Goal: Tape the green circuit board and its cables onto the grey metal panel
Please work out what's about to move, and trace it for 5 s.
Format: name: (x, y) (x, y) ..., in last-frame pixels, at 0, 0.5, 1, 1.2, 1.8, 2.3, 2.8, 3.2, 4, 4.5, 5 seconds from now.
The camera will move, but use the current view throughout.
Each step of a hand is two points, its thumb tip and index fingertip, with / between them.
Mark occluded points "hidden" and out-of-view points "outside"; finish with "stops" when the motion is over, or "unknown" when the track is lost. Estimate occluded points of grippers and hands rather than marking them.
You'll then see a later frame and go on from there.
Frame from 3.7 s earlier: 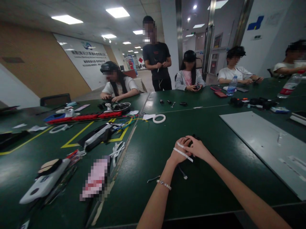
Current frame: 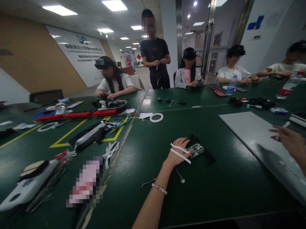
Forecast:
green circuit board in black bracket with cables: (196, 150) (196, 150) (196, 150) (196, 150) (196, 150) (196, 150) (196, 150) (199, 152) (200, 164) (194, 155) (190, 155)
grey metal panel: (265, 146) (265, 146) (265, 146) (265, 146) (272, 145) (269, 144) (255, 140) (245, 138) (229, 141) (210, 150) (195, 155)
white tape strip: (179, 148) (177, 147) (180, 148) (181, 148) (180, 148) (181, 148) (182, 148) (184, 149) (179, 155) (175, 148) (174, 148)
white tape strip: (181, 156) (177, 158) (177, 154) (177, 152) (181, 156) (182, 156) (183, 156) (185, 158) (179, 167) (174, 159) (173, 159)
white tape strip: (284, 128) (172, 154) (171, 158) (171, 160) (176, 167) (177, 166) (178, 166) (178, 166) (171, 179) (166, 168) (166, 166)
right hand: (277, 130)/(271, 126) (175, 155)/(175, 138) (176, 160)/(172, 146) (177, 164)/(177, 147) (250, 137)/(261, 132) (247, 140)/(256, 137) (236, 139)/(241, 133) (228, 141)/(231, 133) (218, 147)/(216, 136) (210, 161)/(204, 146) (209, 147)/(207, 135)

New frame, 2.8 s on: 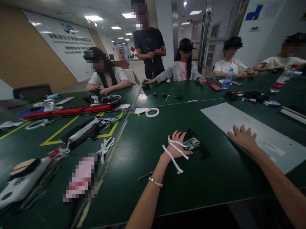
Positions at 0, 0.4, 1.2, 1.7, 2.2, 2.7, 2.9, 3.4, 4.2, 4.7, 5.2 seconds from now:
green circuit board in black bracket with cables: (191, 144) (192, 145) (190, 154) (186, 146) (183, 147) (187, 142) (186, 143) (182, 143) stops
grey metal panel: (247, 132) (238, 131) (222, 134) (205, 143) (190, 148) (189, 147) (188, 147) (182, 148) stops
white tape strip: (177, 142) (179, 143) (174, 149) (170, 142) (169, 143) (172, 140) (169, 141) (165, 141) (170, 135) (176, 131) (181, 131)
white tape strip: (178, 150) (180, 152) (174, 161) (169, 153) (169, 153) (172, 149) (169, 149) (165, 149) (173, 143) (168, 142) (163, 139)
white tape strip: (173, 159) (173, 160) (165, 170) (160, 161) (160, 159) (165, 156) (161, 158) (158, 157) (167, 153) (165, 153) (161, 151)
left hand: (192, 155)/(186, 133) (193, 156)/(189, 134) (188, 164)/(189, 144) (182, 158)/(185, 139) (179, 157)/(182, 139) (184, 155)/(186, 134) (181, 154)/(182, 134) (178, 152)/(178, 132) (182, 141)/(182, 127) (179, 137)/(178, 127) (177, 130)/(177, 132)
right hand: (229, 132)/(234, 126) (222, 134)/(225, 126) (212, 140)/(211, 130) (204, 154)/(198, 140) (204, 140)/(201, 128) (219, 138)/(217, 129) (218, 139)/(215, 129) (212, 141)/(208, 131) (177, 139)/(177, 137) (185, 131)/(185, 129) (188, 131)/(188, 129)

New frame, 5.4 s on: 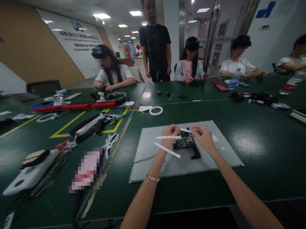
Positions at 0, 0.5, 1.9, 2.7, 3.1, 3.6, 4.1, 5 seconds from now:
white tape strip: (185, 130) (191, 135) (197, 148) (197, 148) (191, 151) (192, 151) (193, 151) hidden
white tape strip: (168, 137) (178, 147) (187, 158) (183, 157) (176, 146) (174, 144) (172, 148) (179, 149)
white tape strip: (167, 150) (175, 160) (183, 171) (179, 171) (174, 161) (171, 158) (168, 163) (174, 163)
left hand: (180, 128)/(180, 131) (184, 136)/(184, 139) (190, 152)/(188, 154) (185, 152)/(185, 155) (183, 139)/(181, 143) (182, 139)/(180, 143) (181, 143)/(179, 147) (185, 141)/(183, 145)
right hand: (192, 130)/(191, 129) (198, 134)/(196, 131) (204, 147)/(204, 144) (208, 147)/(205, 144) (197, 158)/(194, 149) (197, 159)/(194, 150) (191, 164)/(188, 155) (190, 153)/(191, 150)

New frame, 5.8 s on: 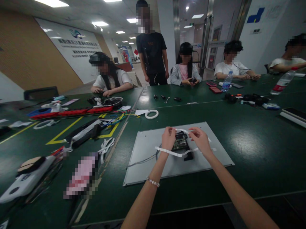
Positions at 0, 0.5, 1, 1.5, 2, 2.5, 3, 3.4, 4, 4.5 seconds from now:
white tape strip: (182, 131) (182, 136) (165, 155) (167, 154) (155, 153) (171, 145) (172, 145) (173, 144) (163, 151) (160, 145)
white tape strip: (169, 151) (165, 163) (168, 164) (159, 165) (179, 128) (183, 135) (184, 136) (187, 139) (182, 139) (182, 139)
left hand: (175, 128)/(177, 130) (187, 150)/(190, 136) (174, 139)/(174, 129) (168, 137)/(168, 128) (163, 137)/(166, 133) (179, 133)/(181, 130) (178, 134)/(180, 132) (178, 134)/(179, 131) (177, 136)/(177, 128) (154, 144)/(154, 137)
right hand: (189, 133)/(189, 130) (193, 139)/(194, 137) (172, 152)/(180, 142) (167, 168)/(167, 173) (185, 138)/(184, 141) (187, 134)/(187, 139) (188, 138)/(192, 139) (195, 143)/(198, 142) (176, 152)/(175, 146) (169, 153)/(168, 151)

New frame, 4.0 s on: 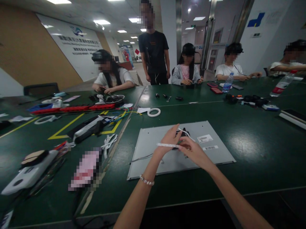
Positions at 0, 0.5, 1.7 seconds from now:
left hand: (181, 132)/(180, 125) (157, 140)/(158, 133) (169, 150)/(166, 138)
right hand: (180, 147)/(179, 141) (174, 147)/(172, 146) (177, 160)/(174, 154)

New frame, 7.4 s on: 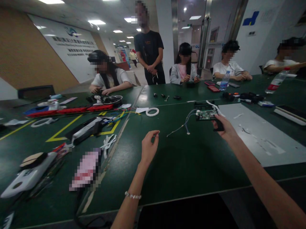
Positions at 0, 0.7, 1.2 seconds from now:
green circuit board in black bracket with cables: (206, 115) (174, 137) (174, 138)
white tape strip: (215, 107) (180, 126) (179, 128)
left hand: (158, 135)/(161, 132) (169, 132)/(171, 130) (168, 132)/(169, 132)
right hand: (214, 116)/(216, 115) (187, 133)/(184, 126) (197, 126)/(196, 123)

